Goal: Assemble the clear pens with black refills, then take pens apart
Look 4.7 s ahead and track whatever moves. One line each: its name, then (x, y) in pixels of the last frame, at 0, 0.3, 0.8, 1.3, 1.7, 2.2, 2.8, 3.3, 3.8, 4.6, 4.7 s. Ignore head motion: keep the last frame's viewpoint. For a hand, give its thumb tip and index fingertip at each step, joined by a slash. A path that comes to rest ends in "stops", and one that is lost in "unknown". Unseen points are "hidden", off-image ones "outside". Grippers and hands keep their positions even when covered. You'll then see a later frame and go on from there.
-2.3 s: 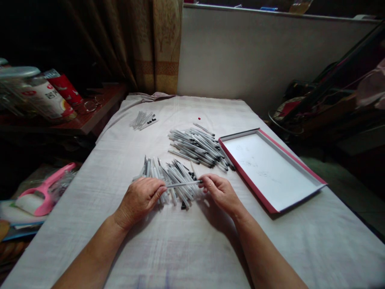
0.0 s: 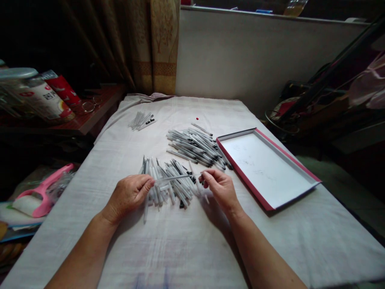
clear pen: (170, 178) (148, 164) (158, 170) (174, 183) (175, 191) (162, 200) hidden hidden hidden hidden hidden
left hand: (153, 181)/(152, 185) (135, 171)/(134, 173) (148, 176)/(146, 175) (160, 187)/(159, 182) (167, 194)/(159, 199) (150, 194)/(135, 212) (154, 175)/(153, 174) (155, 176)/(154, 172) (150, 174)/(152, 170) (166, 192)/(166, 185) (167, 194)/(166, 190)
right hand: (203, 172)/(201, 175) (212, 168)/(211, 168) (196, 184)/(190, 183) (195, 181)/(194, 190) (189, 186)/(191, 199) (177, 205)/(179, 202) (188, 178)/(185, 173) (185, 183)/(184, 180) (203, 154)/(204, 149) (201, 181)/(199, 195) (202, 182)/(201, 195)

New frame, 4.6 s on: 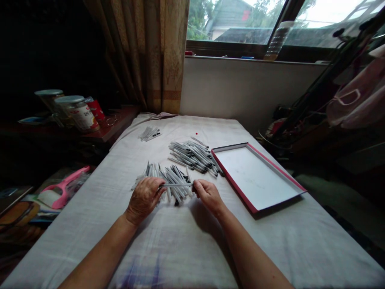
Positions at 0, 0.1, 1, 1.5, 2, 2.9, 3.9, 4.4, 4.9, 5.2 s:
clear pen: (177, 185) (178, 186) (176, 187) (175, 188) (175, 188) (174, 183) (190, 177) (190, 177) (189, 171) (178, 177)
left hand: (165, 188)/(165, 183) (165, 190)/(165, 187) (164, 191)/(162, 190) stops
right hand: (193, 180)/(193, 194) (194, 180)/(194, 194) (191, 186)/(191, 190) (191, 185)/(190, 192) (191, 186)/(190, 191) (195, 181)/(193, 180) (202, 175)/(201, 177) (203, 174)/(203, 176) (201, 176)/(203, 175) (195, 179)/(195, 177)

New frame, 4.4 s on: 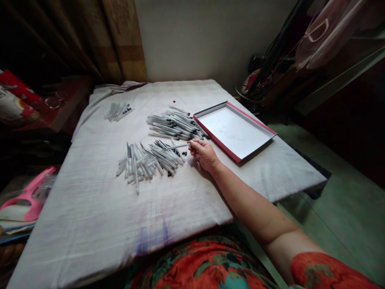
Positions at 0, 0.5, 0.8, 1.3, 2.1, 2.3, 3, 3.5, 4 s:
clear pen: (176, 147) (174, 142) (164, 150) (163, 149) (154, 148) (162, 153) (158, 156) hidden hidden
small black pen cap: hidden hidden hidden hidden hidden hidden hidden (120, 151) (115, 161)
right hand: (189, 141)/(189, 144) (188, 142)/(189, 142) (181, 147)/(182, 146) (188, 140)/(187, 142) (183, 155)/(180, 156) (180, 152)/(177, 148) (175, 154)/(174, 155) (161, 157)/(162, 157) (180, 134)/(182, 134)

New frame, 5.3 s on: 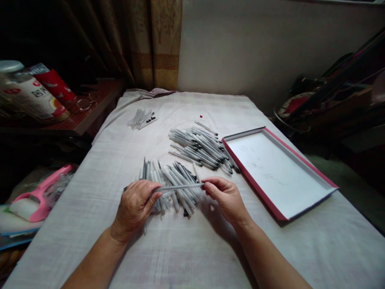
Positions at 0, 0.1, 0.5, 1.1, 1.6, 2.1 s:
left hand: (160, 193)/(161, 188) (160, 193)/(160, 190) (156, 192)/(157, 196) (159, 194)/(160, 196) stops
right hand: (203, 184)/(201, 183) (203, 185)/(201, 182) (203, 185)/(201, 177) (203, 181)/(204, 190) (202, 184)/(200, 180) (203, 183)/(199, 184)

